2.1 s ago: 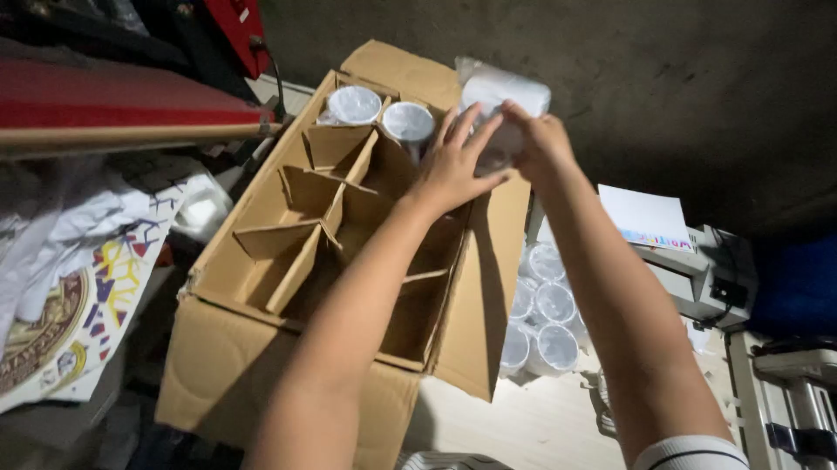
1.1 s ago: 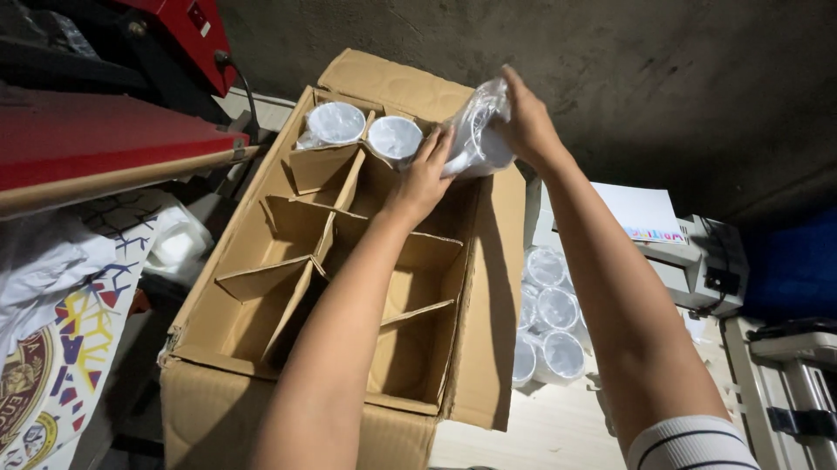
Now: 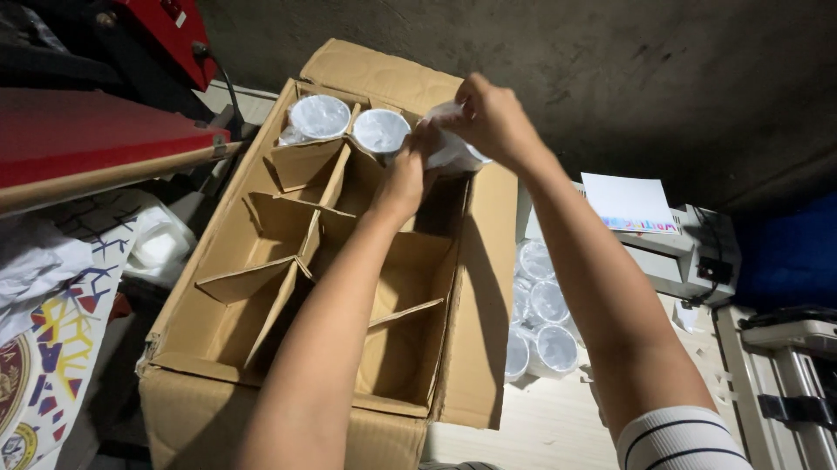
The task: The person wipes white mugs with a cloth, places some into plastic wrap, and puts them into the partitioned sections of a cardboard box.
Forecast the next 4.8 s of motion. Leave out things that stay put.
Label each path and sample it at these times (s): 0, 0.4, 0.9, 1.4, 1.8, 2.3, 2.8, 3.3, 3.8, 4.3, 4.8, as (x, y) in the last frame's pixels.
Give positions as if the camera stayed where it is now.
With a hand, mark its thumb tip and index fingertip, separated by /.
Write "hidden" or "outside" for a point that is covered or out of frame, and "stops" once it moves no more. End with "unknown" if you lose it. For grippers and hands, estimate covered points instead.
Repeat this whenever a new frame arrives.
white mug in plastic wrap: (454, 140) (458, 135) (462, 134) (459, 136) (445, 142) (439, 145) (440, 149) (458, 153) stops
left hand: (424, 161)/(425, 127) (442, 166)/(436, 116) (444, 162)/(431, 123) (440, 153)/(426, 146) (431, 164)/(420, 149) (423, 166)/(428, 160) (435, 180)/(429, 166) (424, 182)/(415, 161) (606, 298)/(602, 274) (654, 307)/(647, 295) (641, 303)/(626, 298)
right hand: (444, 118)/(463, 99) (470, 137)/(470, 125) (489, 130)/(486, 126) (487, 127)/(484, 112) (474, 134)/(469, 127) (466, 133)/(467, 134) (457, 141)/(463, 135) (455, 200)/(453, 166) (631, 295)/(632, 283) (646, 300)/(655, 287) (642, 300)/(638, 289)

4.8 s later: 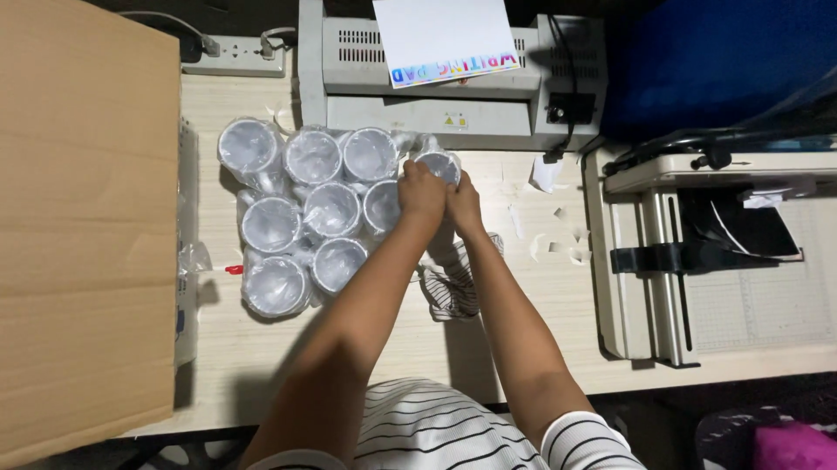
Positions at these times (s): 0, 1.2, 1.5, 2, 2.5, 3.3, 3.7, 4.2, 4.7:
white mug: (438, 171) (346, 195) (329, 190) (333, 189) (331, 187) (327, 193) (339, 187) (326, 192) (333, 191)
clear plastic bag: (437, 168) (339, 200) (324, 198) (327, 201) (323, 203) (321, 203) (330, 194) (318, 216) (323, 226)
left hand: (442, 188)/(429, 185) (291, 200)/(301, 194) (281, 204)/(284, 196) (292, 218)/(291, 207) (278, 225)/(273, 200) (290, 152)/(289, 147) (304, 133)/(304, 131) (294, 215)/(284, 199) (330, 249)/(323, 237)
right hand: (449, 183)/(452, 169) (368, 196)/(368, 165) (354, 184)/(352, 158) (366, 189)/(359, 182) (358, 213)/(363, 174) (339, 146)/(346, 162) (348, 159)/(348, 160) (355, 213)/(354, 188) (374, 214)/(370, 211)

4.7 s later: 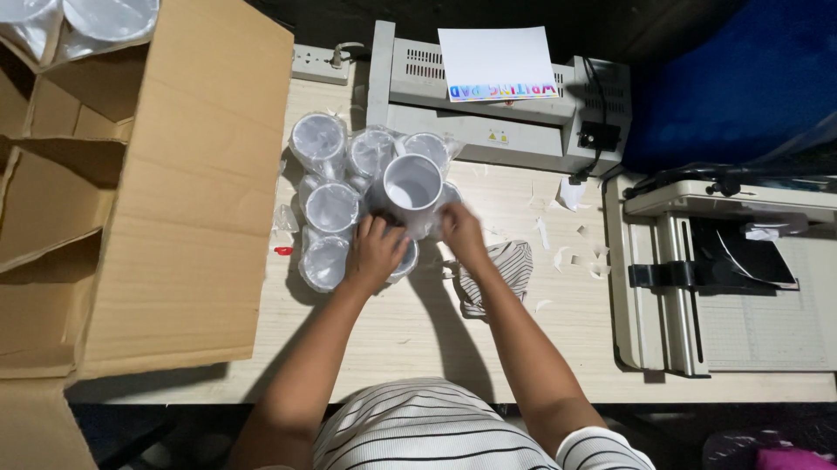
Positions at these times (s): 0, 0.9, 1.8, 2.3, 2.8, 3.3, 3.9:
white mug: (412, 189) (449, 187) (435, 222) (431, 230) (452, 239) (463, 243) (470, 243)
clear plastic bag: (408, 217) (381, 173) (366, 150) stops
striped cloth: (497, 277) (497, 277) (497, 277) (503, 274) (561, 250) (513, 277) (510, 281)
left hand: (406, 241)/(400, 229) (363, 209)/(368, 200) (443, 250)/(401, 201) (445, 256)/(403, 203) (455, 272)/(425, 210) (453, 254)/(456, 222) (453, 250)/(475, 231)
right hand: (446, 214)/(441, 212) (495, 176)/(485, 180) (460, 229)/(455, 241) (492, 289)/(501, 279) (584, 237)/(591, 219) (441, 292)/(446, 266) (456, 290)/(446, 267)

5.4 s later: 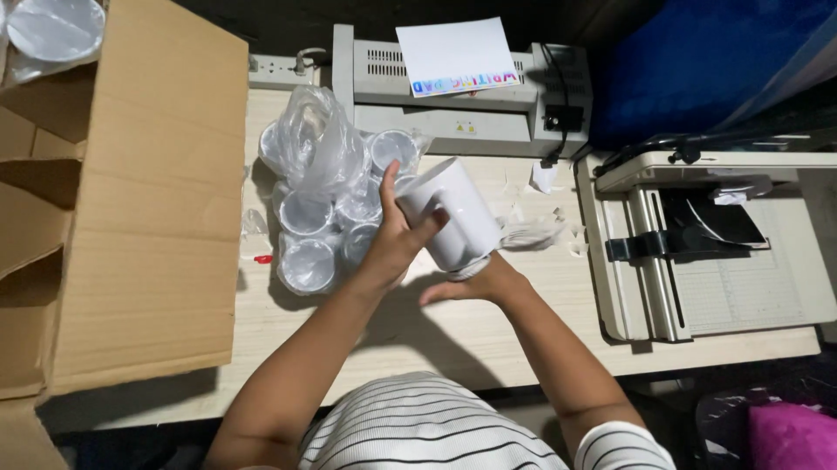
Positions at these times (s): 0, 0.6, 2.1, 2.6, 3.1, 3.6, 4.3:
white mug: (449, 214) (442, 204) (408, 196) (413, 195) (403, 201) (408, 189) (406, 189)
striped cloth: (507, 243) (451, 269) (455, 209) (425, 264) (442, 211) (457, 213) (402, 279)
left hand: (440, 217)/(395, 167) (448, 210)/(386, 142) (370, 181)/(398, 174) (380, 191)/(370, 169) (364, 186)/(411, 189) (379, 182)/(361, 158) (389, 183)/(354, 153)
right hand: (429, 305)/(425, 230) (427, 285)/(414, 225) (413, 280)/(402, 215) (417, 248)/(392, 193) (379, 282)/(398, 231) (386, 283)/(395, 243) (408, 247)/(401, 206)

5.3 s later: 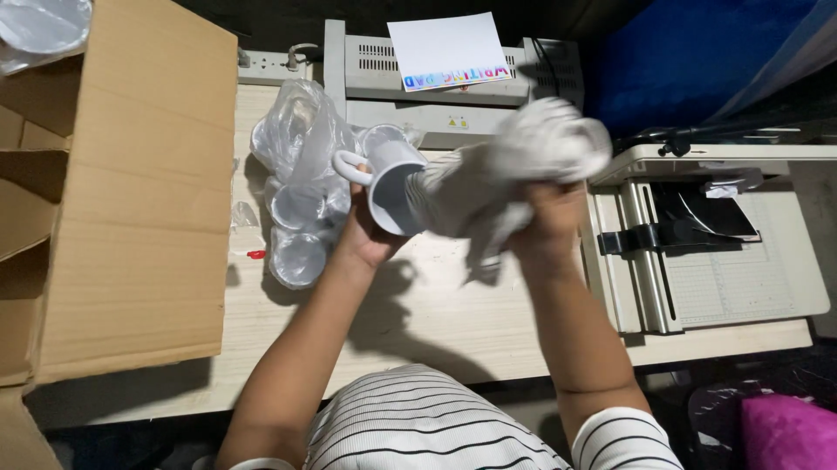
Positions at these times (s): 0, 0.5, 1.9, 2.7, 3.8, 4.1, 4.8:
white mug: (396, 187) (397, 187) (420, 189) (438, 189) (431, 201) (445, 189) (448, 187)
striped cloth: (517, 170) (436, 210) (436, 266) (445, 264) (453, 280) (438, 267) (437, 259)
left hand: (356, 165)/(407, 165) (358, 175)/(399, 173) (381, 184)/(374, 169) (396, 181)/(386, 153) (396, 215)/(393, 161) (382, 189)/(375, 151) (385, 189)/(363, 160)
right hand: (533, 187)/(533, 143) (414, 260)/(415, 229) (414, 215)/(405, 191) (416, 217)/(409, 206) (487, 233)/(428, 187) (424, 258)/(423, 195) (444, 245)/(430, 193)

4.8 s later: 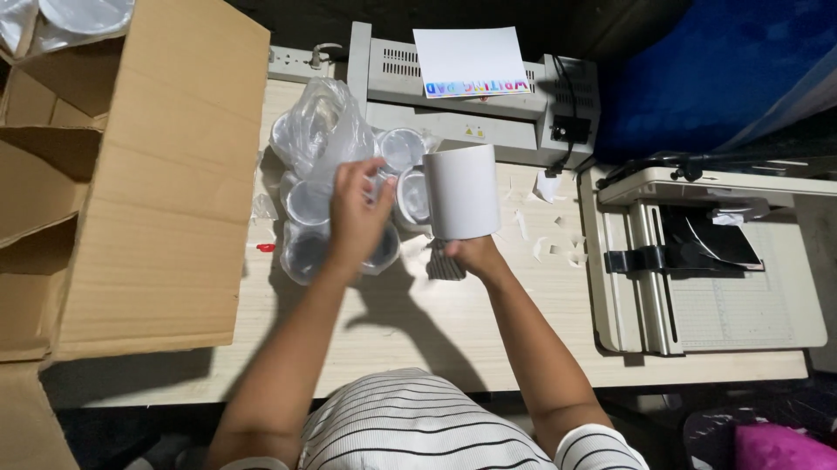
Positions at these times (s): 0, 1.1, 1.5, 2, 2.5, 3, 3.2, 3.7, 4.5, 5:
white mug: (462, 192) (405, 174) (443, 198) (452, 207) (467, 231) (475, 231) (474, 234) (454, 206) (418, 185) (435, 212)
striped cloth: (446, 262) (512, 212) (480, 221) (471, 249) (510, 227) (522, 227) (522, 231) (472, 245) (457, 219) (491, 224)
left hand: (400, 189)/(379, 158) (390, 185)/(383, 168) (449, 238)/(407, 176) (445, 245)/(419, 176) (450, 268)/(454, 188) (457, 270)/(462, 185) (456, 274)/(463, 186) (460, 239)/(420, 173) (428, 202)/(398, 181) (421, 223)/(418, 184)
right hand: (455, 249)/(443, 196) (518, 217)/(510, 201) (496, 184)/(475, 180) (502, 202)/(474, 191) (520, 185)/(472, 183) (523, 181)/(482, 178) (525, 189)/(483, 181) (507, 190)/(474, 186) (435, 227)/(444, 202) (490, 168)/(471, 181)

